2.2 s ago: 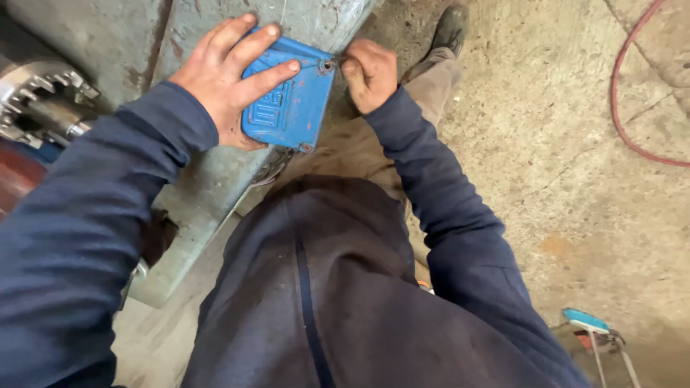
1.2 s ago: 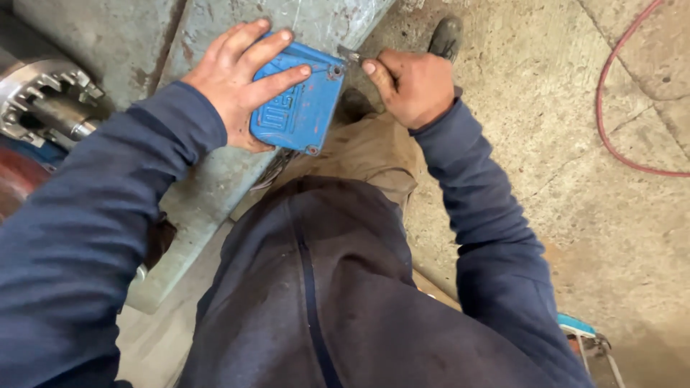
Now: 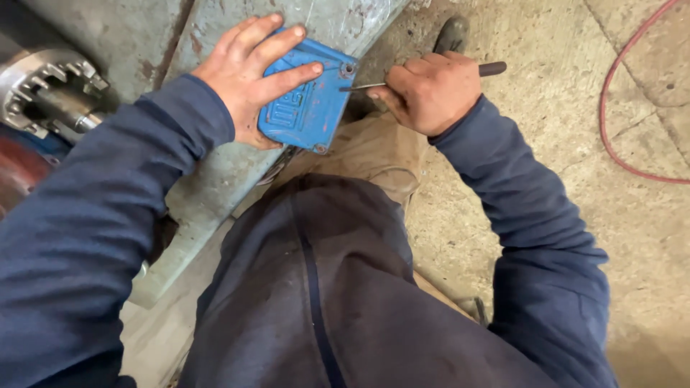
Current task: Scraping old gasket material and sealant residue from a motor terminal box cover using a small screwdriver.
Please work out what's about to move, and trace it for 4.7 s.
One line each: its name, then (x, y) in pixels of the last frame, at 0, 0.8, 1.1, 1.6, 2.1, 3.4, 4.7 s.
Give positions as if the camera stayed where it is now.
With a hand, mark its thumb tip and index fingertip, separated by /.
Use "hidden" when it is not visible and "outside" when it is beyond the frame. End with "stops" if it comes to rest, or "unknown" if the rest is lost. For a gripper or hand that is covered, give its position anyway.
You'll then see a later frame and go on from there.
blue terminal box cover with red interior: (306, 95) (306, 95) (310, 93) (307, 92) (303, 95) (143, 13) (140, 211)
black-handled knife: (423, 79) (457, 32) (452, 40) (492, 118) outside outside (278, 196)
left hand: (275, 141)/(316, 70) (272, 143)/(316, 71) (282, 141)/(318, 72) (276, 145)/(321, 63) (310, 137)/(297, 50) (199, 20)/outside (108, 275)/(91, 182)
right hand: (374, 88)/(406, 87) (389, 66)/(430, 51) (386, 71)/(425, 57) (491, 121)/(481, 114) outside outside (287, 214)/(294, 210)

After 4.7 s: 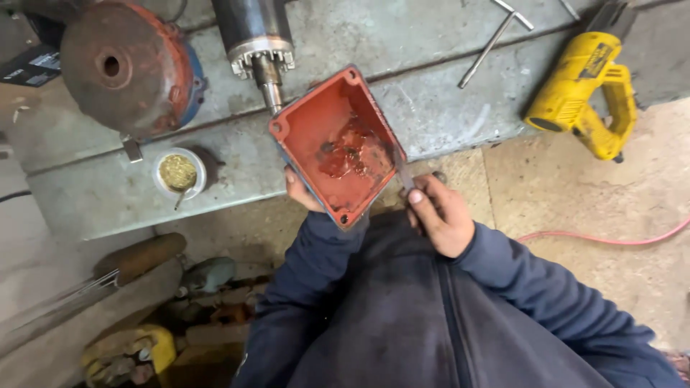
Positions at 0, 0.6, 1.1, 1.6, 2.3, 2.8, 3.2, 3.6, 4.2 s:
blue terminal box cover with red interior: (337, 147) (367, 140) (378, 169) (386, 186) (382, 172) (362, 150) (366, 149) (366, 154) (370, 125)
black-handled knife: (409, 185) (408, 242) (491, 183) (458, 192) (465, 185) (471, 218) (448, 181) (433, 193) (417, 199)
left hand: (288, 167)/(313, 116) (358, 169)/(320, 116) (321, 160)/(353, 124) (334, 168)/(375, 141) (341, 152)/(369, 129) (332, 147)/(358, 112) (314, 167)/(336, 115) (322, 195)/(337, 134) (380, 179)/(337, 121)
right hand: (413, 195)/(405, 198) (423, 238)/(415, 248) (496, 182)/(485, 184) (457, 194)/(458, 191) (468, 186)/(469, 180) (463, 226)/(466, 222) (459, 189)/(451, 186) (436, 197)/(431, 192) (430, 207)/(417, 220)

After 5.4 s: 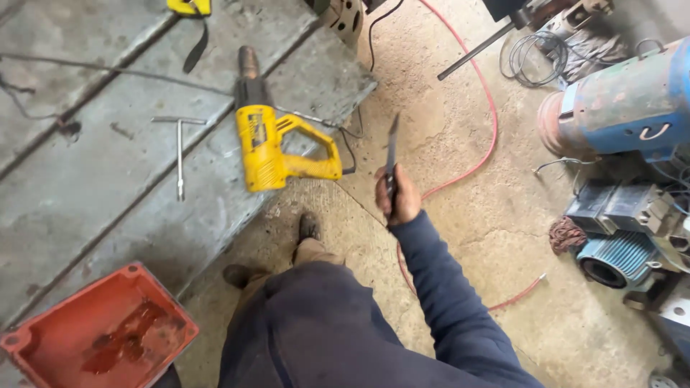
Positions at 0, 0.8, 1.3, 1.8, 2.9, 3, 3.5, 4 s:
blue terminal box cover with red interior: hidden hidden (113, 315) outside outside outside outside outside
black-handled knife: (391, 167) (365, 146) (336, 207) (191, 293) (221, 310) (220, 311) (217, 328) (200, 339)
right hand: (402, 164)/(379, 173) (372, 149)/(365, 163) (350, 207)/(327, 231) (208, 294)/(203, 316) (225, 312)/(226, 317) (225, 320)/(223, 316) (220, 334)/(212, 323) (207, 354)/(198, 343)

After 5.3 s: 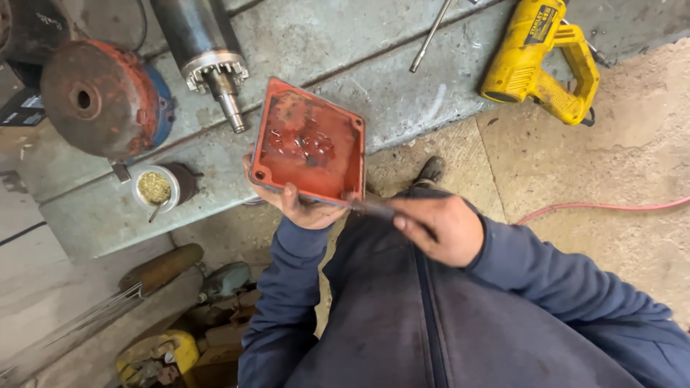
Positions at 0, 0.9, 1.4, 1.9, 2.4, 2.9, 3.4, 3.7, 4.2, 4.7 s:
blue terminal box cover with red interior: (308, 143) (380, 192) (379, 203) (378, 212) (372, 209) (370, 206) (365, 207) (341, 226) (327, 213) (321, 214)
black-handled knife: (390, 213) (404, 153) (384, 166) (388, 204) (384, 222) (382, 245) (408, 201) (420, 149) (401, 191) (393, 176)
left hand: (360, 191)/(293, 189) (374, 245)/(309, 152) (373, 263)/(320, 159) (375, 281)/(335, 166) (368, 280)/(340, 160) (376, 268)/(333, 162) (320, 158)/(382, 172) (326, 156)/(385, 170) (328, 153)/(380, 153) (310, 178)/(360, 167)
right hand: (399, 224)/(388, 207) (406, 157)/(421, 160) (385, 183)/(403, 184) (385, 211)/(406, 207) (384, 214)/(403, 209) (384, 244)/(399, 234) (416, 204)/(427, 198) (424, 150)/(435, 148) (402, 193)/(423, 187) (395, 197)/(411, 190)

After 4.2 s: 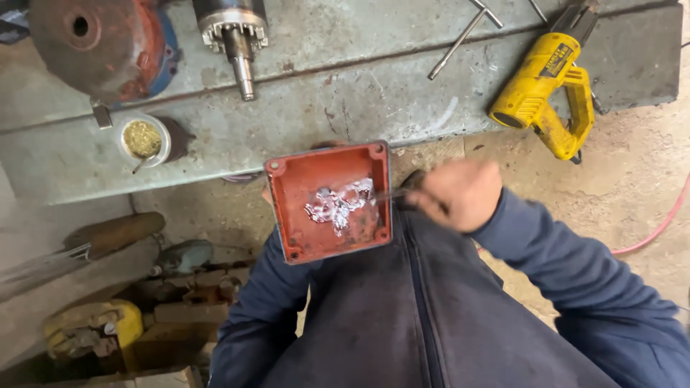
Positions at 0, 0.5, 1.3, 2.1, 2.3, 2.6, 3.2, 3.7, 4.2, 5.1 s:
blue terminal box cover with red interior: (330, 202) (325, 201) (315, 252) (325, 201) (324, 199) (310, 180) (354, 122) (336, 123) (346, 112) (322, 160)
black-handled knife: (410, 192) (406, 176) (386, 279) (429, 186) (433, 182) (473, 180) (609, 154) (586, 152) (619, 174) (392, 145)
left hand: (342, 142)/(394, 152) (321, 163)/(373, 162) (295, 197)/(316, 179) (223, 202)/(254, 166) (222, 199)/(258, 162) (262, 170)/(292, 141) (377, 127)/(324, 88) (361, 126)/(314, 96) (347, 145)/(335, 90) (250, 178)/(238, 101)
right hand: (411, 194)/(432, 192) (405, 197)/(421, 192) (387, 271)/(393, 250) (434, 195)/(425, 191) (438, 193)/(432, 186) (468, 194)/(456, 178) (608, 151)/(605, 146) (578, 162)/(577, 156) (603, 184)/(602, 177) (358, 190)/(345, 158)

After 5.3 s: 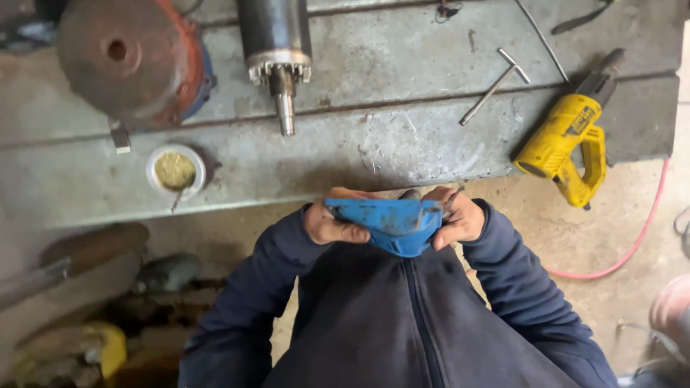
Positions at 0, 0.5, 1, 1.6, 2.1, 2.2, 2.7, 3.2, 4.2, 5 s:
blue terminal box cover with red interior: (390, 223) (398, 183) (396, 185) (403, 162) (387, 136) stops
black-handled knife: (450, 202) (482, 199) (445, 180) (466, 161) (431, 105) (422, 99) (453, 85) (505, 211) (473, 186) (483, 165)
left hand: (359, 242)/(388, 201) (400, 211)/(396, 202) (400, 213)/(412, 202) (257, 259)/(287, 165) (283, 215)/(285, 207) (276, 218)/(278, 212) (309, 118)/(310, 93) outside outside outside
right hand: (440, 246)/(411, 218) (488, 206)/(475, 204) (453, 179)/(427, 179) (455, 157)/(445, 176) (422, 112)/(416, 115) (416, 111)/(410, 113) (439, 95)/(437, 86) (486, 204)/(476, 197) (452, 188)/(451, 183) (463, 176)/(460, 166)

